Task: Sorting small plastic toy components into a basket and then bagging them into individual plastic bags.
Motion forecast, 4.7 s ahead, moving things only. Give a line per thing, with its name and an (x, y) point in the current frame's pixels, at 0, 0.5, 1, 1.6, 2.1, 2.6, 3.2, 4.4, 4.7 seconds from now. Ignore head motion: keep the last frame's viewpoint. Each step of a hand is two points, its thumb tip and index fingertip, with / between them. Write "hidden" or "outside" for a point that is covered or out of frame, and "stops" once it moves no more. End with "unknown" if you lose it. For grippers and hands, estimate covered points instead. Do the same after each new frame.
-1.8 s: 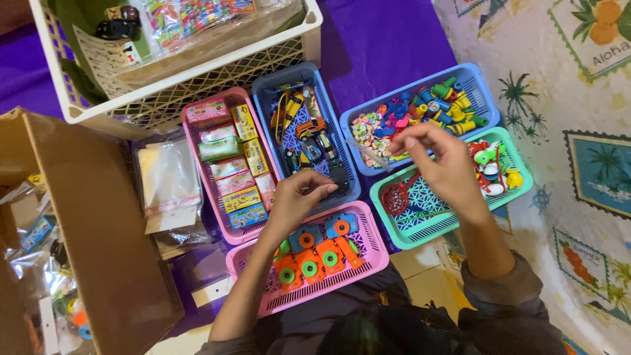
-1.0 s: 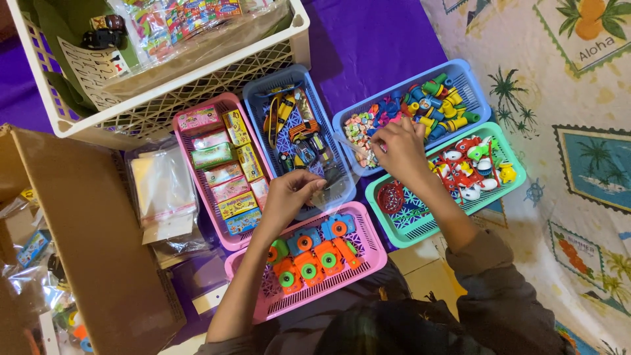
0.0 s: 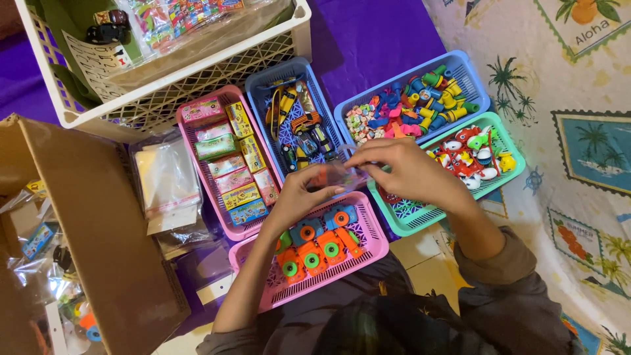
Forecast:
small clear plastic bag: (340, 171) (329, 155) (328, 156) (349, 164) (344, 177) (344, 170) (324, 160) (327, 164) (327, 167)
tiny pastel bead: hidden hidden hidden (370, 141) (352, 170) (348, 171) hidden hidden hidden
left hand: (348, 190)/(344, 172) (324, 169)/(323, 165) (325, 171)/(323, 167) (346, 179)/(345, 174) (348, 183)/(350, 171) (345, 184)/(351, 170) (328, 168)/(330, 162) stops
right hand: (364, 165)/(347, 166) (374, 140)/(369, 136) (367, 155)/(369, 153) (372, 144)/(375, 134) (358, 170)/(353, 164) (354, 167)/(348, 167) (377, 132)/(370, 127) (357, 152)/(355, 141) (352, 160)/(349, 151)

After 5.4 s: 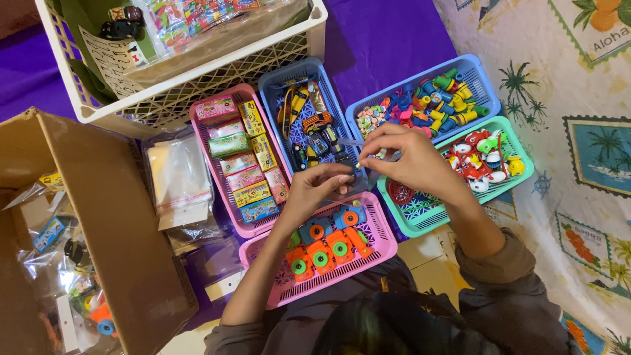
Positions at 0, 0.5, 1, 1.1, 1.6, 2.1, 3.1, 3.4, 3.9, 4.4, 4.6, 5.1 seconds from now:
small clear plastic bag: (349, 168) (342, 167) (335, 155) (333, 153) (332, 154) (330, 153) (341, 156) (342, 163) (348, 166) (332, 158) (311, 146) (318, 150)
tiny pastel bead: hidden hidden hidden hidden hidden hidden (385, 123) (365, 144) (351, 166) hidden hidden hidden
left hand: (346, 177)/(352, 165) (347, 169)/(351, 156) (336, 167)/(342, 161) (334, 165)/(339, 159) (335, 166)/(339, 160) (335, 165)/(339, 160) (341, 169)/(343, 163) (346, 175)/(349, 167) (355, 181)/(356, 166) (341, 173)/(344, 164) (322, 161)/(327, 154) (336, 171)/(335, 159)
right hand: (366, 162)/(359, 157) (364, 166)/(360, 164) (400, 113)/(389, 116) (394, 119)/(388, 113) (383, 144)/(381, 137) (399, 134)/(398, 131) (389, 129)/(386, 119) (372, 147)/(368, 140) (360, 165)/(351, 158) (392, 129)/(378, 124) (399, 114)/(389, 109) (378, 138)/(378, 133)

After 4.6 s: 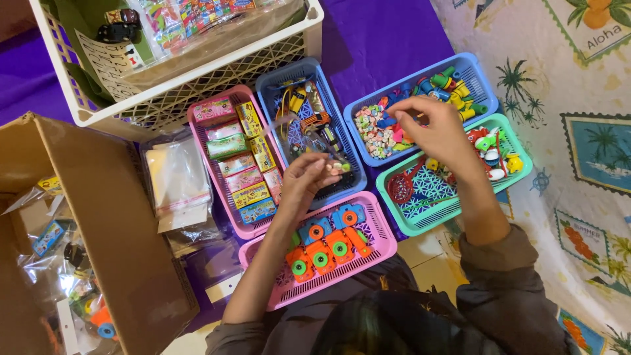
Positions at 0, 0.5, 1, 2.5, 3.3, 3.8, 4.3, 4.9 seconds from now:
small clear plastic bag: (310, 147) (316, 151) (314, 149) (315, 150) (321, 148) (323, 146) (334, 150) (347, 164)
tiny white bead: hidden hidden hidden hidden hidden hidden (366, 114) (344, 163)
left hand: (321, 162)/(326, 154) (334, 171)/(333, 159) (334, 168)/(331, 158) (335, 171)/(332, 157) (319, 159)/(337, 156) (319, 160)/(335, 157) (338, 170)/(343, 159) (354, 187)/(355, 162)
right hand: (397, 114)/(387, 109) (376, 138)/(377, 133) (376, 131)/(373, 127) (360, 125)/(365, 123) (360, 124)/(364, 124) (358, 124)/(361, 124) (370, 117)/(373, 112) (354, 161)/(349, 158)

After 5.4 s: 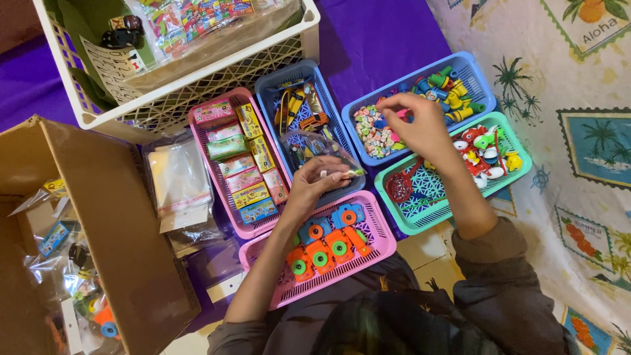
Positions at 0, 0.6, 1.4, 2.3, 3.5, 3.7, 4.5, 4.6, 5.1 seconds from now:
small clear plastic bag: (321, 156) (332, 147) (344, 159) (316, 144) stops
tiny white bead: (323, 174) (328, 175) (334, 182) (326, 173) stops
tiny pastel bead: hidden hidden (352, 141) (328, 166) stops
left hand: (340, 174)/(339, 157) (344, 181)/(343, 155) (348, 184)/(353, 163) (335, 177)/(335, 150) stops
right hand: (383, 114)/(377, 107) (374, 116)/(377, 113) (357, 140)/(357, 137) (385, 117)/(374, 113) (382, 144)/(378, 139) (378, 145)/(377, 139) (382, 141)/(382, 139) (384, 140)/(382, 138) (372, 143)/(373, 135)

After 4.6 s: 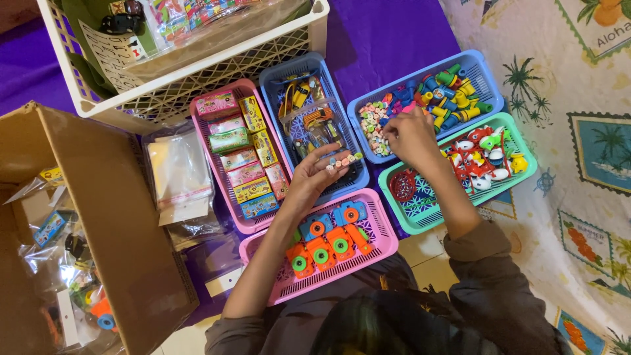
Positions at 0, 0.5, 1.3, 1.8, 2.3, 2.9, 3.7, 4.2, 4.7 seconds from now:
small clear plastic bag: (321, 136) (322, 135) (329, 139) (343, 151) (342, 152) (335, 143) stops
tiny pink bead: hidden hidden (379, 126) (365, 125) (363, 132) hidden hidden hidden hidden
left hand: (336, 169)/(339, 142) (336, 171)/(340, 144) (335, 172)/(344, 147) (348, 181)/(356, 158) (345, 180)/(356, 158) (340, 183)/(346, 152) stops
right hand: (389, 137)/(387, 135) (376, 139)/(378, 132) (380, 133)/(382, 130) (373, 123)/(370, 121) (372, 130)/(366, 127) (393, 125)/(385, 116) (401, 132)/(396, 134) (396, 136)/(393, 134) (389, 135)/(385, 130)

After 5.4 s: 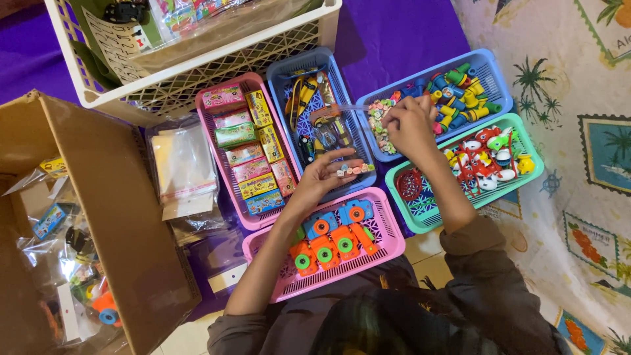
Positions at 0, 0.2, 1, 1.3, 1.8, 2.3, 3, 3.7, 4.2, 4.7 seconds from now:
small clear plastic bag: (343, 140) (344, 140) (344, 141) (344, 141) (344, 140) (342, 139) (347, 149) (326, 141) (330, 167) (290, 228)
tiny cream bead: hidden hidden hidden hidden hidden (395, 104) (363, 134) hidden hidden hidden
left hand: (343, 182)/(353, 148) (344, 183)/(355, 149) (345, 183)/(356, 150) (344, 184)/(356, 150) (344, 183)/(355, 149) (342, 181)/(354, 147) (342, 187)/(360, 154) (341, 173)/(349, 142) (331, 193)/(340, 174) (244, 226)/(264, 208)
right hand: (390, 125)/(387, 128) (398, 119)/(393, 119) (394, 116)/(385, 121) (401, 110)/(395, 112) (392, 111)/(394, 117) (394, 112)/(395, 108) (371, 134)/(367, 130) (353, 168)/(347, 140) (350, 180)/(345, 167) (313, 222)/(309, 216)

